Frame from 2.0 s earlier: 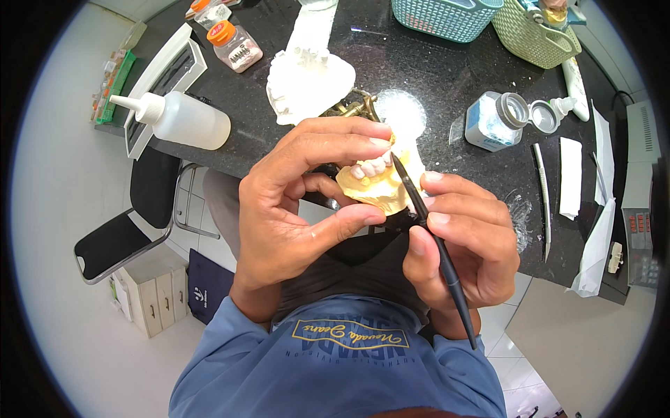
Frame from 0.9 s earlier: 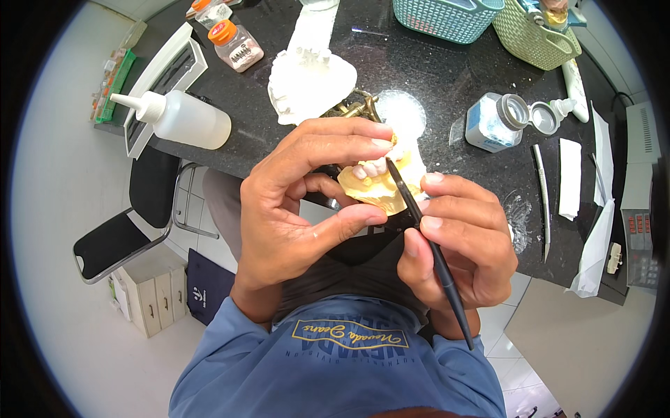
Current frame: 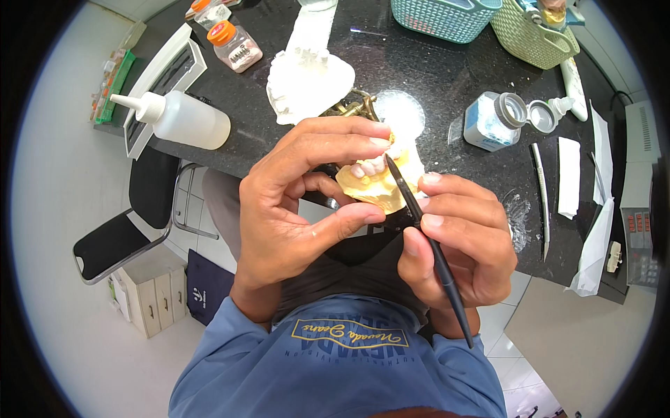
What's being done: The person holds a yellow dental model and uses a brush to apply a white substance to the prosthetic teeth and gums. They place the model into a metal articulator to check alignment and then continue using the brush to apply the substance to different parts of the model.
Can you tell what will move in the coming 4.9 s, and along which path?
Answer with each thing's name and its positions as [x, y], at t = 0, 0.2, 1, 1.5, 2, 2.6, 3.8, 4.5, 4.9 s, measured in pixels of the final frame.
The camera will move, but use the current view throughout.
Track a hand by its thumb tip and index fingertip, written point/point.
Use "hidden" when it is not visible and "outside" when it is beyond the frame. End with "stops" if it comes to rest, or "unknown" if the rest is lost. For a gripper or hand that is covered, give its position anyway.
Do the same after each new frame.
black fine-tipped brush: [434, 248] [436, 248] [464, 247] [533, 292] hidden hidden [468, 253] [449, 251] [450, 250]
left hand: [384, 212]/[380, 144] [384, 212]/[380, 144] [383, 217]/[362, 129] [197, 210]/[186, 204] [202, 221]/[216, 223] [194, 227]/[203, 233] [403, 235]/[330, 129] [399, 231]/[364, 137] [400, 232]/[369, 145]
right hand: [395, 222]/[432, 216] [395, 222]/[432, 216] [427, 230]/[467, 219] [522, 291]/[555, 263] unknown

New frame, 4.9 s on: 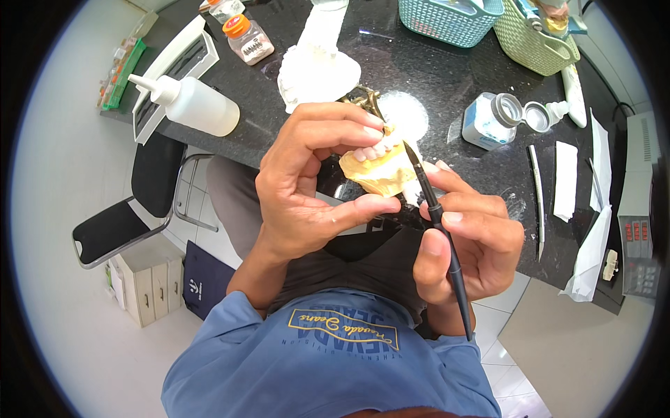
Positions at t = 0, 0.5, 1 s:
black fine-tipped brush: [446, 237] [434, 239] [432, 237]
left hand: [399, 220]/[372, 134] [397, 218]/[370, 131] [397, 203]/[377, 134]
right hand: [420, 224]/[451, 210] [413, 225]/[440, 209] [410, 225]/[436, 209]

